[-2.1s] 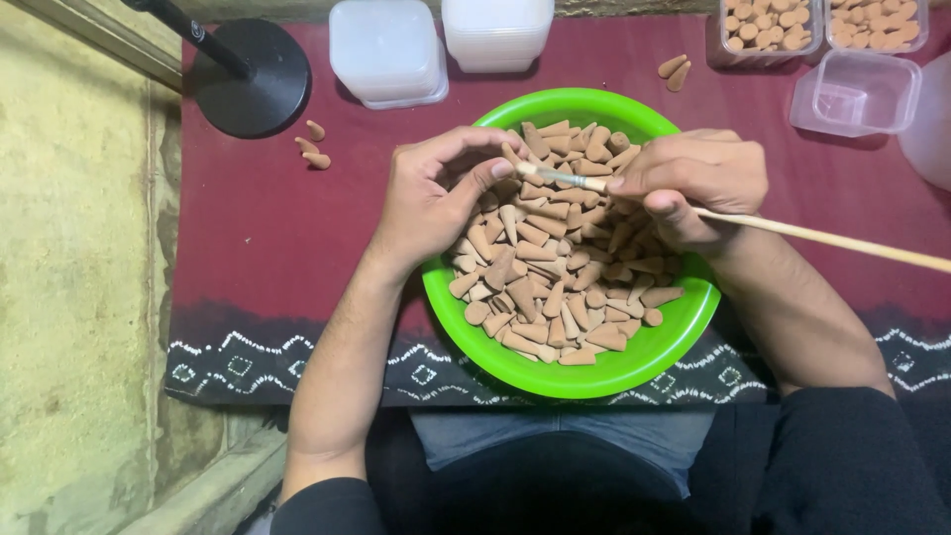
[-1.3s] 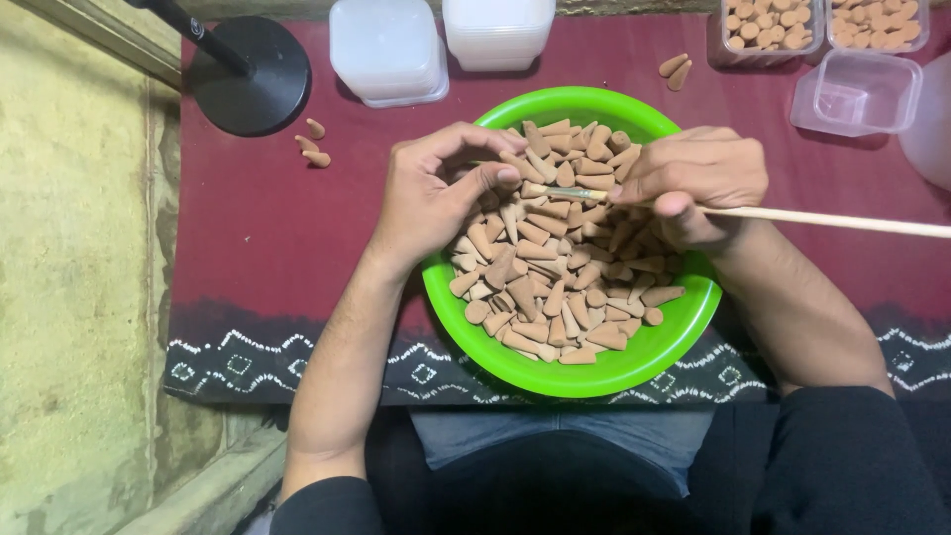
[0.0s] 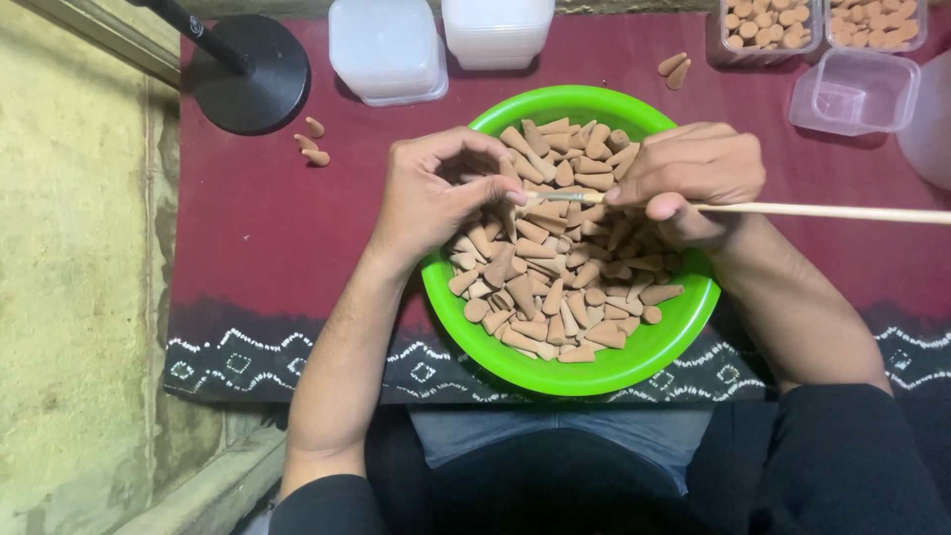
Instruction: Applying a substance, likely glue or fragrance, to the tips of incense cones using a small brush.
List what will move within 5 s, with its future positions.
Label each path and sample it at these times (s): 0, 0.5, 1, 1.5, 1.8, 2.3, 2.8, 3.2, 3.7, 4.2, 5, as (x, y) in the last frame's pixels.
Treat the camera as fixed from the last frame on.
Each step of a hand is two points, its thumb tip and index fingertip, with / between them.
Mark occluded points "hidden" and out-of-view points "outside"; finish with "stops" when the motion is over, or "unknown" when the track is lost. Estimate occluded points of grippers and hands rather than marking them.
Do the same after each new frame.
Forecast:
long wooden paintbrush: (758, 208) (756, 209) (753, 192) (743, 188) (744, 190) (761, 194) (786, 191) (782, 188) (778, 179) (773, 173) (730, 182)
tan incense cone: (510, 174) (508, 172) (404, 152) (321, 137) (279, 129) stops
left hand: (537, 200)/(519, 168) (537, 196)/(519, 168) (373, 80)/(373, 64) (264, 110)/(268, 112) (267, 115)/(274, 117) (264, 117)/(273, 120) (522, 178)/(536, 135) (547, 140)/(561, 113) (535, 99)/(558, 82) (525, 112)/(511, 96) (527, 104)/(537, 79)
right hand: (661, 213)/(611, 206) (652, 220)/(607, 215) (695, 158)/(651, 157) (684, 154)/(641, 155) (683, 155)/(642, 158) (694, 149)/(645, 154) (776, 129)/(717, 120) (756, 122)/(701, 123) (761, 112)/(711, 115) (760, 102)/(710, 106) (631, 132)/(616, 124)

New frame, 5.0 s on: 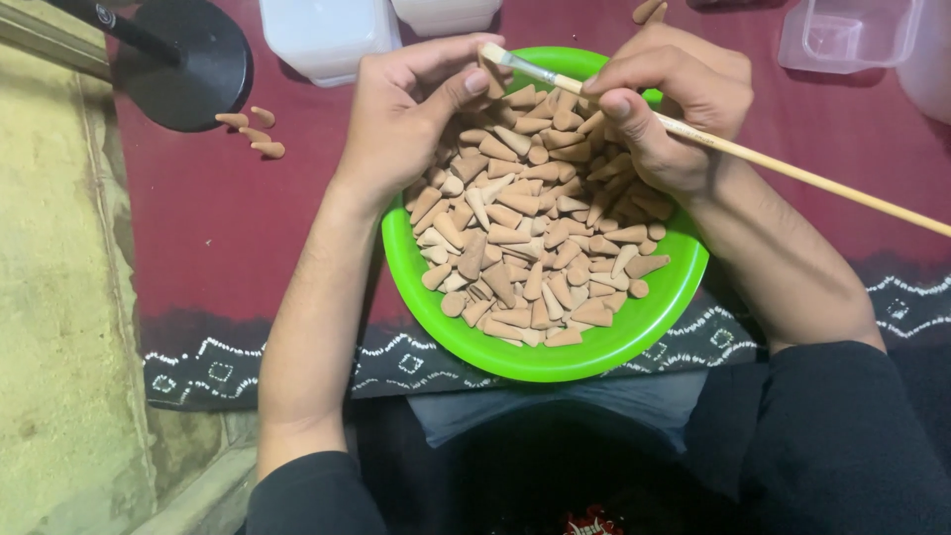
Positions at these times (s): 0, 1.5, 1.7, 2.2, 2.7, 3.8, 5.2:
long wooden paintbrush: (721, 144) (740, 135) (727, 143) (741, 138) (739, 141) (769, 130) (759, 129)
tan incense cone: (490, 77) (495, 82) (493, 84) (492, 79) (495, 99) (516, 72) (518, 65)
left hand: (490, 70)/(499, 39) (491, 80)/(512, 53) (493, 77)/(510, 50) (491, 75)/(510, 49) (513, 101)/(500, 83) (529, 29)/(531, 40) (516, 50)/(536, 23)
right hand: (607, 95)/(591, 85) (632, 90)/(601, 119) (615, 96)/(589, 93) (638, 102)/(600, 114) (643, 102)/(597, 104) (694, 72)/(624, 83) (690, 64)/(625, 79)

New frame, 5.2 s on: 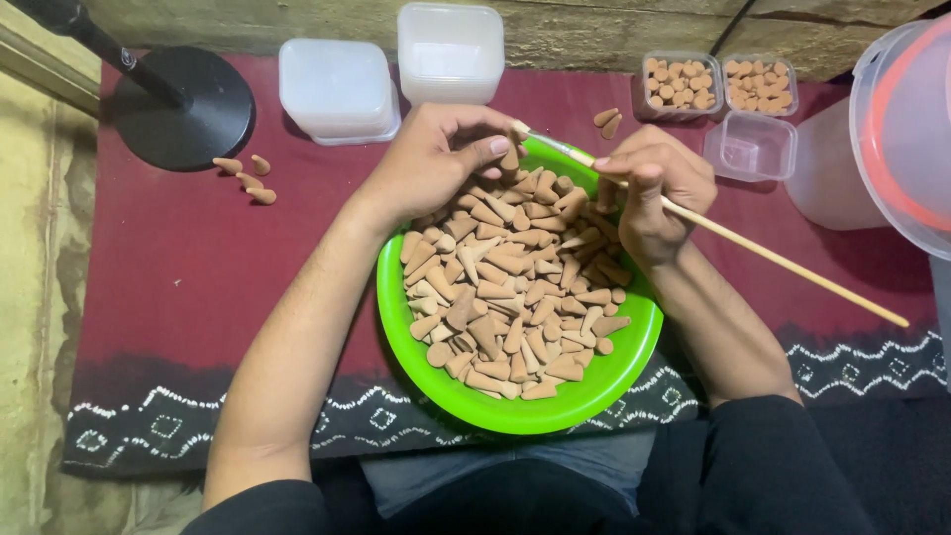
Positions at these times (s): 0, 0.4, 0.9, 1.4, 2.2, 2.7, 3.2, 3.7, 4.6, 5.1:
left hand: (509, 141)/(526, 123) (506, 140)/(525, 126) (503, 138)/(526, 134) (507, 142)/(525, 137) (518, 145)/(520, 140) stops
right hand: (651, 169)/(597, 173) (624, 167)/(582, 178) (652, 169)/(598, 180) (629, 162)/(585, 173) (662, 165)/(606, 187) (664, 167)/(615, 173) (665, 167)/(606, 190) (655, 163)/(606, 170) (674, 174)/(611, 192) (671, 163)/(629, 164)

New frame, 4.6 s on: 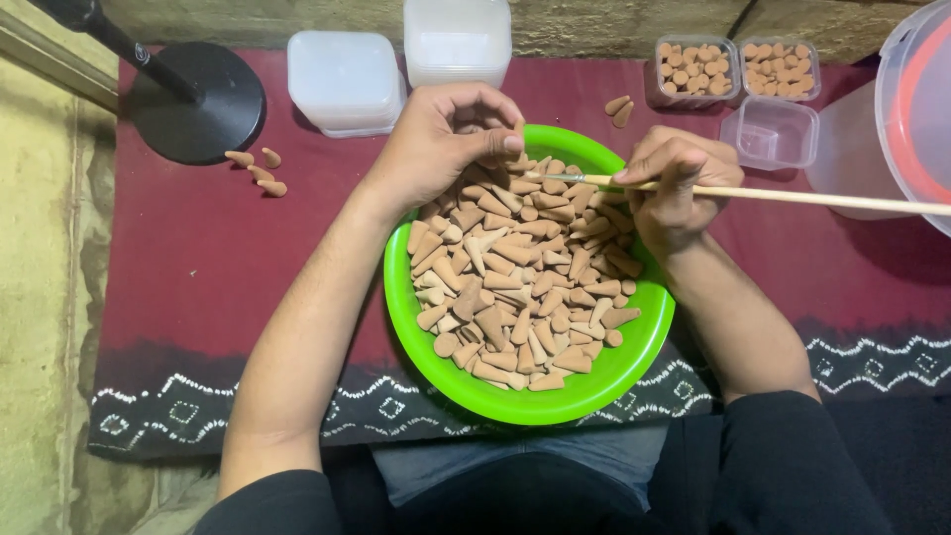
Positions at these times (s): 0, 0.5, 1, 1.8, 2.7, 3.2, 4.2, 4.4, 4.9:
long wooden paintbrush: (724, 192) (721, 194) (681, 173) (720, 166) (716, 162) (709, 145) (719, 133) (717, 143) (702, 158)
tan incense cone: (517, 150) (517, 147) (516, 132) (514, 128) (515, 133) (518, 134) (517, 133) (518, 134) (514, 125)
left hand: (526, 139)/(521, 130) (524, 136)/(524, 122) (519, 131)/(527, 112) (510, 117)/(528, 103) (517, 125)/(533, 108) (516, 128)/(531, 109) (522, 146)/(516, 117) (522, 143)/(517, 118) (512, 128)/(517, 100)
right hand: (689, 161)/(623, 181) (685, 150)/(642, 152) (622, 132)/(631, 115) (604, 130)/(619, 122) (601, 137)/(597, 129) (609, 144)/(602, 138) (613, 130)/(633, 113) (604, 133)/(607, 122) (585, 144)/(583, 130)

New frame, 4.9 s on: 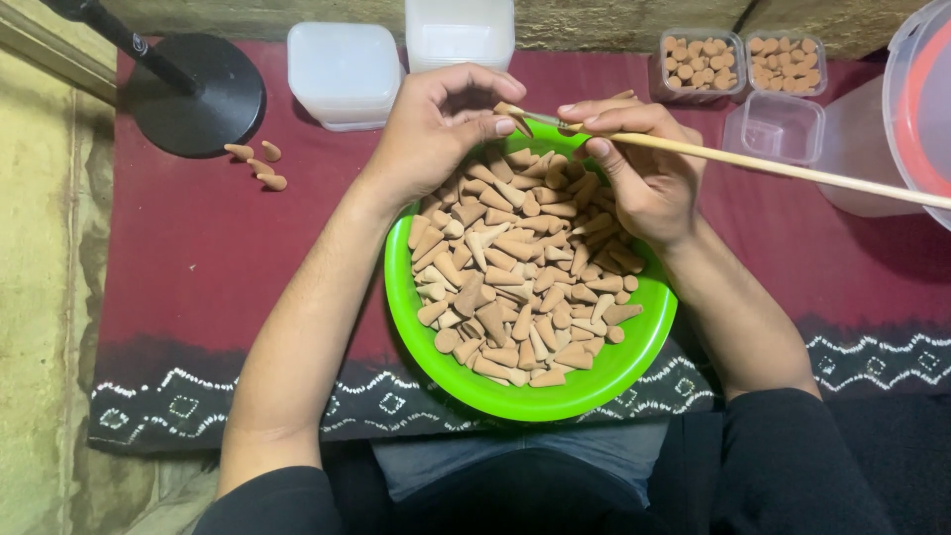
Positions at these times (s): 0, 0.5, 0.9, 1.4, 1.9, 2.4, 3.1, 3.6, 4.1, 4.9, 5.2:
long wooden paintbrush: (707, 153) (713, 144) (713, 169) (705, 183) (706, 171) (709, 165) (703, 182) (716, 172) (708, 176) (708, 174) (718, 180)
tan incense cone: (516, 119) (509, 108) (505, 109) (501, 110) (505, 102) (507, 102) (509, 111) (513, 113) stops
left hand: (514, 123)/(519, 94) (515, 113)/(509, 71) (511, 115)/(522, 88) (498, 102)/(531, 77) (508, 109)/(520, 77) (506, 98)/(523, 68) (506, 104)/(527, 75) (508, 109)/(531, 83) (510, 111)/(529, 85) (510, 113)/(531, 90) (514, 120)/(530, 93)
right hand: (588, 139)/(586, 124) (600, 132)/(596, 120) (601, 131)/(591, 121) (582, 137)/(578, 121) (590, 130)/(590, 118) (587, 135)/(584, 127) (588, 141)/(595, 133) (604, 145)/(610, 142) (588, 155)/(594, 152) (590, 157)/(590, 152) (623, 155)/(626, 147)

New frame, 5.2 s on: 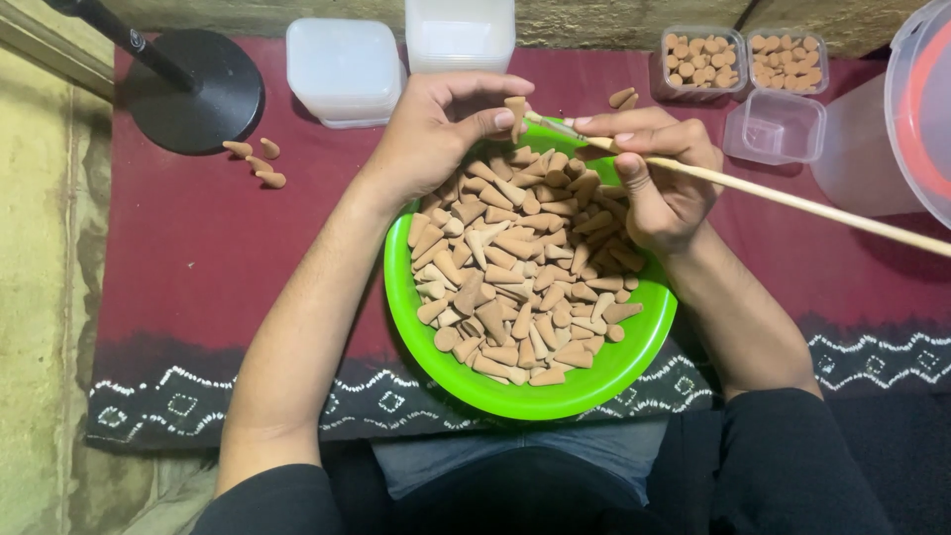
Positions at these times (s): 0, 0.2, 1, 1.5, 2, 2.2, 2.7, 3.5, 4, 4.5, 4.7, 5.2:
long wooden paintbrush: (719, 178) (714, 180) (714, 182) (716, 164) (711, 187) (711, 186) (715, 198) (715, 195) (714, 212) (759, 234) (761, 238) (755, 226)
tan incense cone: (517, 116) (514, 115) (515, 117) (514, 115) (516, 119) (513, 115) (512, 114) (509, 130) (521, 126) (585, 171) (592, 180) (581, 168)
left hand: (514, 117)/(530, 90) (515, 118)/(528, 89) (516, 117)/(528, 94) (515, 118)/(520, 92) (520, 124)/(517, 105) (525, 125)/(511, 103) (523, 122)/(508, 103) (522, 111)/(524, 103) (514, 109)/(535, 91) (594, 161)/(604, 141) (604, 179)/(614, 153) (593, 175)/(604, 149)
right hand: (624, 153)/(627, 144) (604, 151)/(605, 141) (608, 147)/(606, 137) (588, 163)/(587, 159) (604, 158)/(602, 147) (597, 163)/(597, 153) (624, 166)/(617, 155) (617, 177)/(610, 171) (584, 161)/(584, 154) (661, 194)/(658, 192) (647, 200)/(648, 198) (640, 204)/(638, 196)

